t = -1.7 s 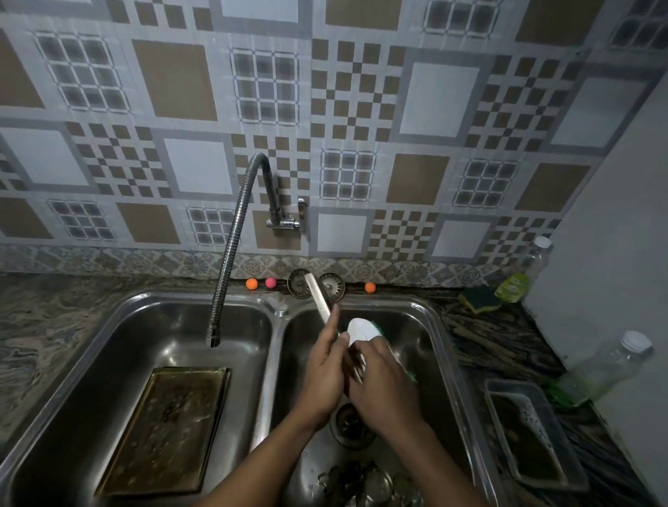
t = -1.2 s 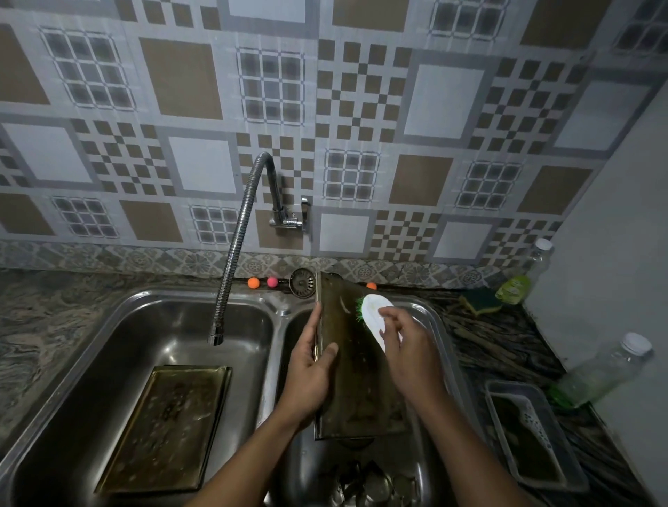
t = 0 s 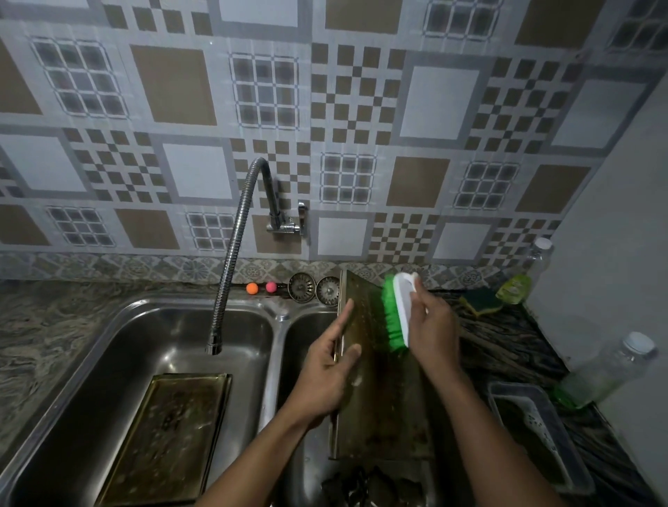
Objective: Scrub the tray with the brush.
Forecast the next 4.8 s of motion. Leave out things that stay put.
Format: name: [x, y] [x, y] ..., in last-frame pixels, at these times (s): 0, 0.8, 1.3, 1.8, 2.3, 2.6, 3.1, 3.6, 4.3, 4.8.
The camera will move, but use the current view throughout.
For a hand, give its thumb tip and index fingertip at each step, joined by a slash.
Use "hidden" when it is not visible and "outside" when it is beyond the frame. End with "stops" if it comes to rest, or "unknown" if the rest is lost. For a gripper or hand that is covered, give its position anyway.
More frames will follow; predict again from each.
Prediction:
brown metal tray: [378, 371] [326, 330] [338, 327] [347, 357] [362, 361] [310, 358] [164, 407] [169, 425] [175, 432] [175, 432]
white scrub brush with green bristles: [399, 310] [339, 369] [357, 379] [402, 340] [426, 354] [372, 357] [218, 396] [225, 431] [234, 384] [403, 389]
left hand: [356, 345]/[351, 299] [307, 306]/[293, 278] [316, 314]/[298, 278] [330, 327]/[333, 298] [354, 350]/[357, 322] [259, 384]/[268, 362] [112, 426]/[122, 410] [123, 441]/[134, 430] [176, 411]/[171, 395] [338, 423]/[337, 401]
right hand: [414, 293]/[418, 273] [357, 352]/[353, 320] [374, 365]/[373, 333] [396, 349]/[383, 332] [399, 381]/[402, 345] [351, 371]/[354, 342] [192, 416]/[199, 399] [196, 445]/[209, 421] [238, 379]/[237, 361] [407, 380]/[417, 360]

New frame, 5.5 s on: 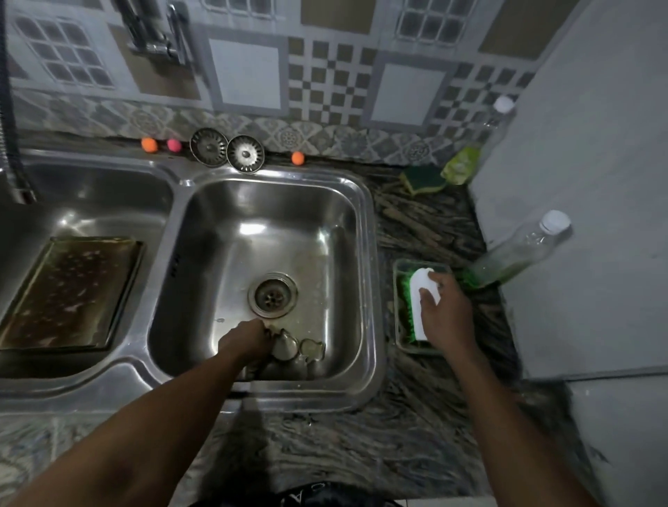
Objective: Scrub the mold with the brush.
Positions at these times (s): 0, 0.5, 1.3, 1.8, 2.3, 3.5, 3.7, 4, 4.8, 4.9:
white scrub brush with green bristles: [419, 303] [392, 251] [281, 228] [272, 231] [281, 236] [272, 250] [272, 251] [268, 243] [280, 251] [279, 251]
small metal cookie mold: [266, 335] [274, 272] [260, 253] [254, 259] [262, 262] [254, 258] [248, 250] [253, 254] [247, 244] [245, 241]
left hand: [274, 337]/[265, 338] [285, 283]/[276, 258] [271, 253]/[272, 237] [264, 253]/[254, 236] [268, 258]/[266, 244] [241, 222]/[274, 239] [244, 223]/[266, 235] [247, 227]/[283, 237] [239, 222]/[264, 226] [236, 221]/[266, 224]
right hand: [425, 289]/[428, 275] [398, 234]/[402, 220] [273, 218]/[271, 211] [262, 228]/[263, 222] [275, 225]/[274, 218] [271, 225]/[270, 217] [274, 225]/[273, 218] [268, 218]/[267, 211] [283, 228]/[282, 222] [282, 230]/[281, 222]

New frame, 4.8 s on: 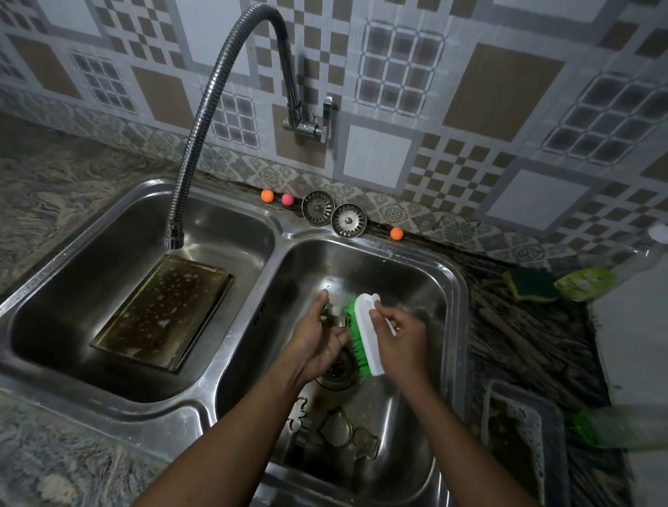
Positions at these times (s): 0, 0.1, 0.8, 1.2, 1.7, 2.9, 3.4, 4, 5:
white scrub brush with green bristles: [365, 335] [364, 335] [360, 343] [355, 329] [366, 326] [340, 338] [347, 342] [521, 413] [384, 342]
small metal cookie mold: [335, 319] [335, 317] [329, 312] [336, 322] [336, 320] [209, 352] [204, 355] [196, 359] [196, 359]
rounded metal cookie mold: [336, 428] [336, 428] [336, 428] [336, 428] [336, 428] [336, 428] [336, 428] [337, 432] [348, 341]
left hand: [332, 292]/[354, 302] [329, 291]/[358, 303] [313, 289]/[351, 304] [327, 292]/[353, 305] [327, 297]/[349, 305] [223, 342]/[205, 353] [227, 308]/[220, 310] [346, 427]/[348, 410] [359, 358]/[363, 322]
right hand: [374, 311]/[374, 304] [373, 314]/[373, 304] [367, 326]/[365, 314] [362, 317]/[360, 306] [364, 318]/[364, 308] [336, 326]/[337, 315] [346, 327]/[346, 316] [533, 395]/[535, 379] [381, 324]/[381, 312]

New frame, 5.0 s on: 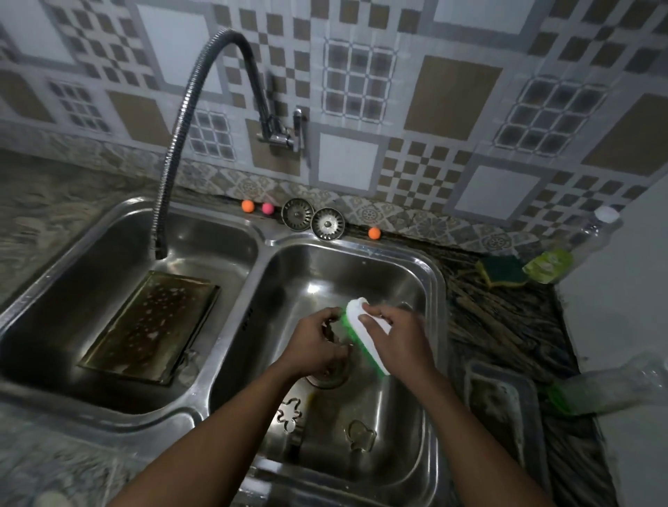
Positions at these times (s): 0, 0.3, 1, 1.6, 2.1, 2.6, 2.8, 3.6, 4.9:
white scrub brush with green bristles: [366, 333] [365, 338] [355, 335] [366, 328] [362, 336] [370, 337] [372, 336] [350, 344] [356, 346]
rounded metal cookie mold: [334, 337] [328, 325] [334, 337] [340, 340] [337, 343] [336, 331] [336, 328] [329, 322] [310, 308]
left hand: [345, 352]/[347, 318] [344, 339]/[327, 301] [352, 344]/[349, 319] [352, 359]/[357, 332] [337, 317]/[348, 334] [339, 308]/[346, 332] [348, 322]/[339, 330] [316, 295]/[343, 310] [300, 294]/[321, 300]
right hand: [362, 316]/[362, 306] [368, 313]/[367, 304] [359, 312]/[357, 299] [370, 307]/[369, 297] [367, 310]/[366, 297] [379, 312]/[378, 299] [382, 313]/[382, 300] [355, 326]/[355, 310] [358, 320]/[358, 309]

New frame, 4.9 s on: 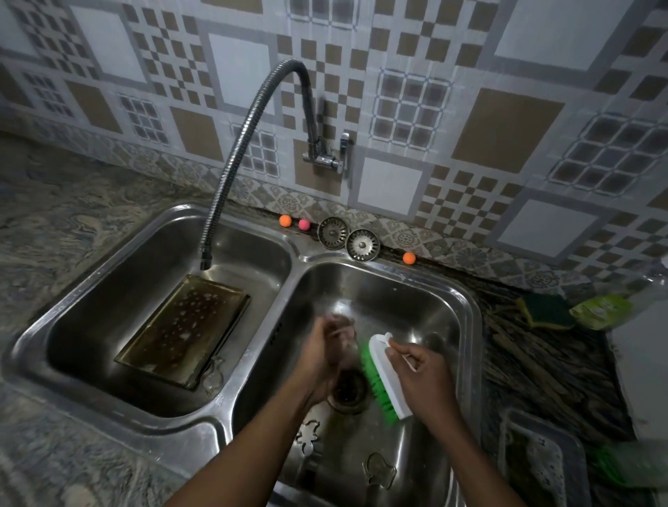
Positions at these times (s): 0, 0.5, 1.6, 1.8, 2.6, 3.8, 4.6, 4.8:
white scrub brush with green bristles: [385, 376] [364, 371] [545, 452] [535, 474] [531, 448] [393, 362] [392, 351] [387, 355]
rounded metal cookie mold: [340, 330] [226, 347] stops
bell-like metal cookie mold: [379, 470] [379, 470] hidden hidden [380, 429] [372, 354] [369, 351] [366, 356]
left hand: [332, 315]/[353, 324] [240, 344]/[232, 342] [406, 486]/[402, 468] [401, 479]/[392, 463] [382, 432]/[385, 429] [377, 353]/[385, 340] [373, 341]/[387, 346] [374, 345]/[390, 349]
right hand: [389, 349]/[389, 338] [367, 356]/[366, 336] [561, 437]/[562, 416] [544, 457]/[546, 435] [545, 431]/[550, 414] [402, 343]/[399, 326] [402, 336]/[405, 314] [397, 338]/[396, 318]

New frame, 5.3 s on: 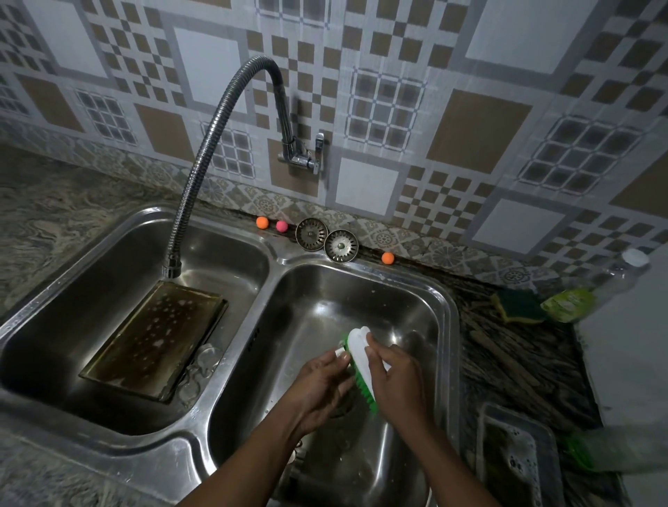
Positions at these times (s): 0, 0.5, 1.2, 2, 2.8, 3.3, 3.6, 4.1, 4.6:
white scrub brush with green bristles: [363, 365] [358, 365] [365, 375] [446, 366] [513, 473] [396, 379] [381, 378] [385, 373] [391, 379]
bell-like metal cookie mold: [342, 361] [338, 362] [213, 313] hidden hidden hidden hidden hidden hidden
small ridged metal cookie mold: [297, 465] [297, 465] [297, 465] [297, 465] [321, 458] [370, 373] [354, 373] [357, 376] [350, 374]
left hand: [350, 355]/[360, 346] [341, 359]/[356, 352] [224, 322]/[217, 309] [313, 387]/[303, 371] [319, 473]/[318, 463] [377, 375]/[391, 365] [360, 351]/[372, 353] [372, 391]/[382, 373] [370, 396]/[360, 363]
right hand: [369, 348]/[368, 332] [364, 345]/[363, 326] [369, 357]/[367, 342] [463, 354]/[462, 334] [526, 460]/[529, 437] [407, 361]/[405, 343] [392, 360]/[390, 343] [391, 361]/[391, 339] [397, 367]/[397, 346]

